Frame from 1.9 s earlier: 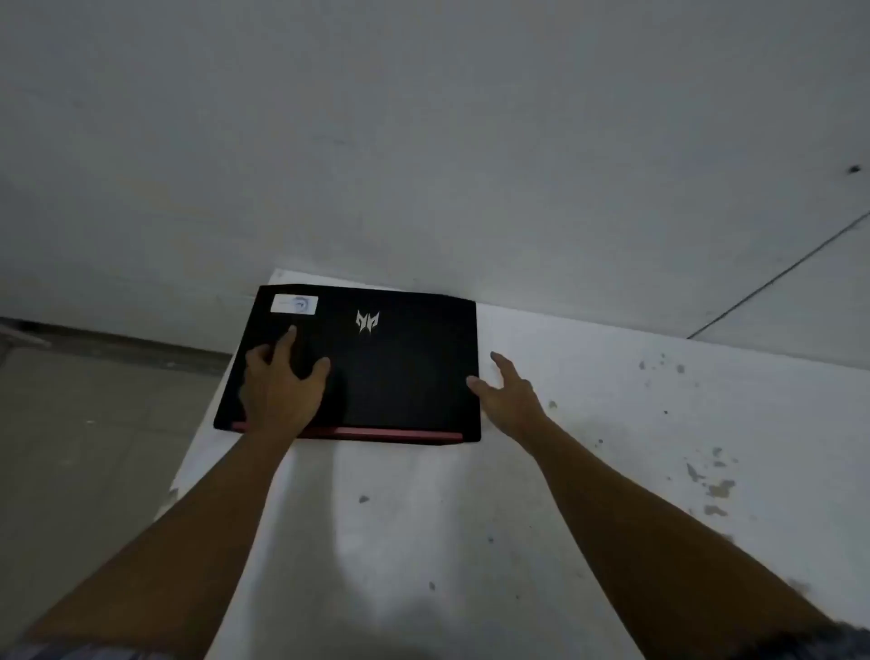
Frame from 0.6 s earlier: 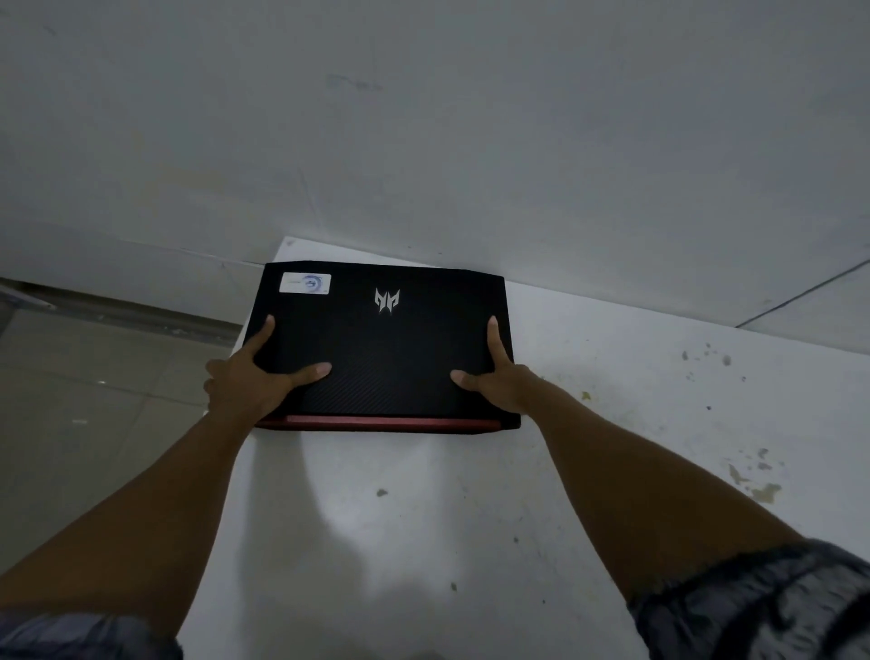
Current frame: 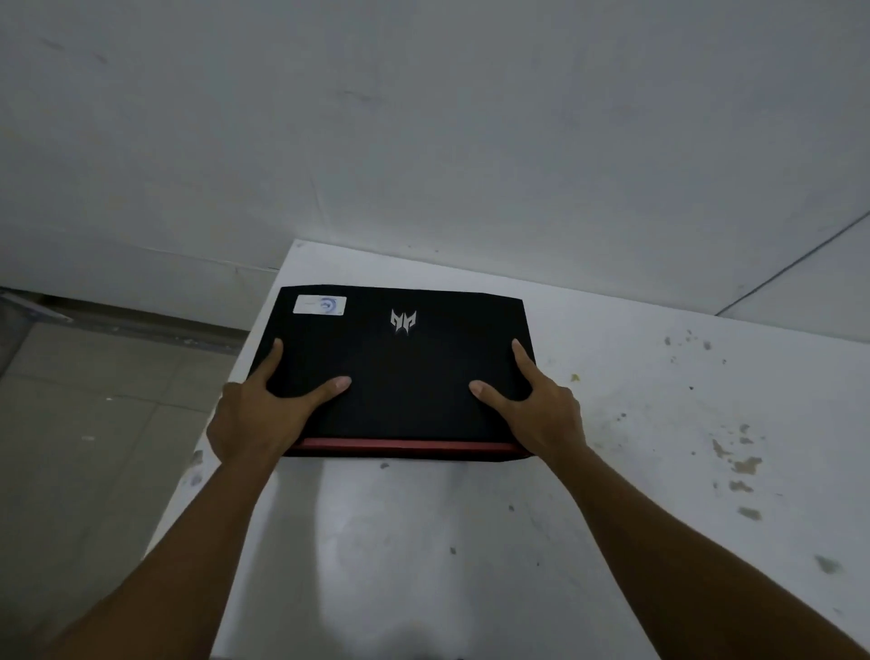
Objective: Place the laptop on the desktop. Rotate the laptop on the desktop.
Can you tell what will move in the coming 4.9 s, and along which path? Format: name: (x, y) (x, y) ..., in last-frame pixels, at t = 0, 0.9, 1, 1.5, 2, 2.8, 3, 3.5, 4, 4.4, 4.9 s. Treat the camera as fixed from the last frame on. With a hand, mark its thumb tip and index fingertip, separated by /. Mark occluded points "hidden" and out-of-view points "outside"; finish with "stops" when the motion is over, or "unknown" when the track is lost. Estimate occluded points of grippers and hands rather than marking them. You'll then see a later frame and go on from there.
black laptop with red trim: (397, 370) (532, 527) (533, 540) (559, 646) outside (581, 659) outside outside outside stops
left hand: (349, 373)/(279, 338) (475, 544)/(380, 458) (477, 559)/(384, 469) outside/(404, 548) outside/(440, 570) outside/(440, 561) outside/(444, 575) outside/(478, 619) outside/(481, 641) outside/(480, 654) outside/(508, 649)
right hand: (475, 380)/(518, 340) (626, 546)/(671, 481) (625, 554)/(670, 492) (669, 656)/(711, 585) outside/(732, 619) outside/(713, 591) outside/(713, 590) (684, 659)/(711, 597) outside outside outside/(702, 650)

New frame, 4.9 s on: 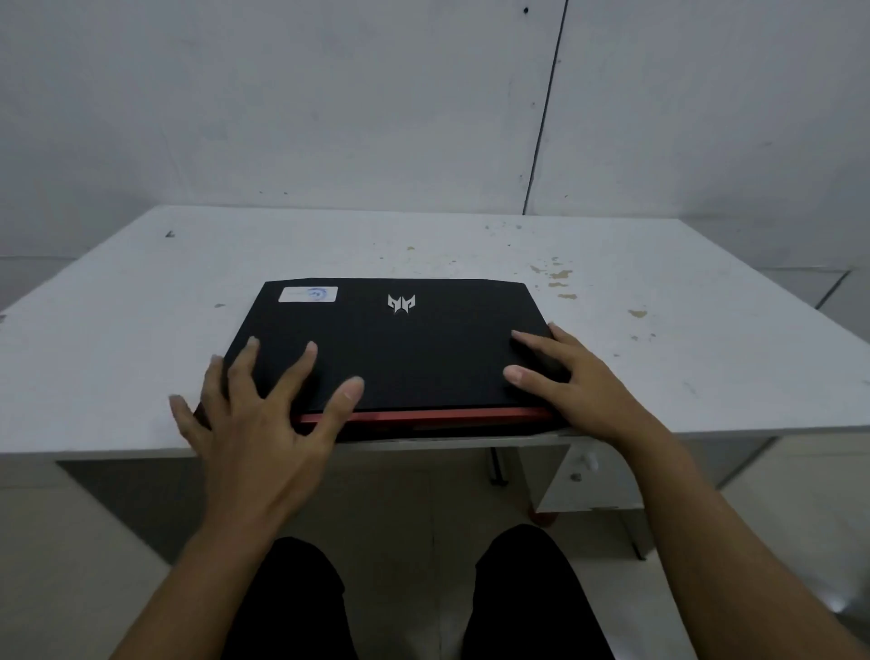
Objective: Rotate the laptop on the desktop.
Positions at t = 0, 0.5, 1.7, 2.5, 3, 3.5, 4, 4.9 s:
black laptop with red trim: (397, 354) (388, 337) (400, 334) (396, 323) (412, 323) (408, 321) (405, 319) (393, 318)
left hand: (347, 387)/(319, 350) (296, 328)/(303, 316) (347, 302)/(336, 291) (478, 432)/(434, 336) (398, 438)/(408, 341) (465, 417)/(393, 345) (380, 419)/(365, 336) (493, 421)/(433, 351)
right hand: (510, 366)/(513, 328) (470, 363)/(504, 331) (485, 333)/(522, 310) (485, 330)/(510, 303) (467, 362)/(508, 343) (486, 346)/(496, 312) (447, 361)/(477, 328) (490, 325)/(480, 302)

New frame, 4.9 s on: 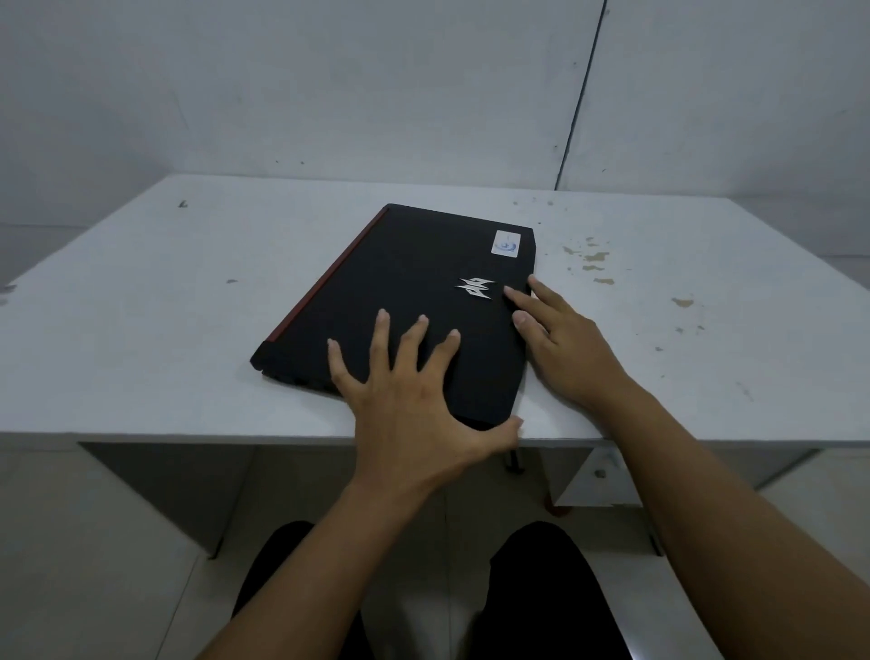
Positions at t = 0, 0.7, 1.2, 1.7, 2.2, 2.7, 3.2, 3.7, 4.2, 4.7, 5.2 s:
black laptop with red trim: (415, 301) (395, 290) (392, 287) (394, 287) (407, 293) (409, 297) (410, 308) (421, 325) (419, 334) (421, 342) (421, 347)
left hand: (523, 420)/(457, 338) (372, 417)/(384, 333) (441, 369)/(320, 304) (434, 370)/(310, 307) (390, 384)/(305, 295) (410, 378)/(316, 298) (361, 395)/(299, 298) (344, 409)/(303, 300) (334, 454)/(296, 314) (327, 447)/(296, 321) (324, 451)/(291, 330)
right hand: (521, 311)/(509, 286) (470, 348)/(469, 315) (491, 262)/(505, 248) (484, 258)/(510, 241) (500, 281)/(543, 263) (496, 294)/(541, 270) (486, 312)/(548, 286) (508, 363)/(560, 323) (508, 441)/(551, 342) (509, 442)/(559, 361) (511, 443)/(561, 364)

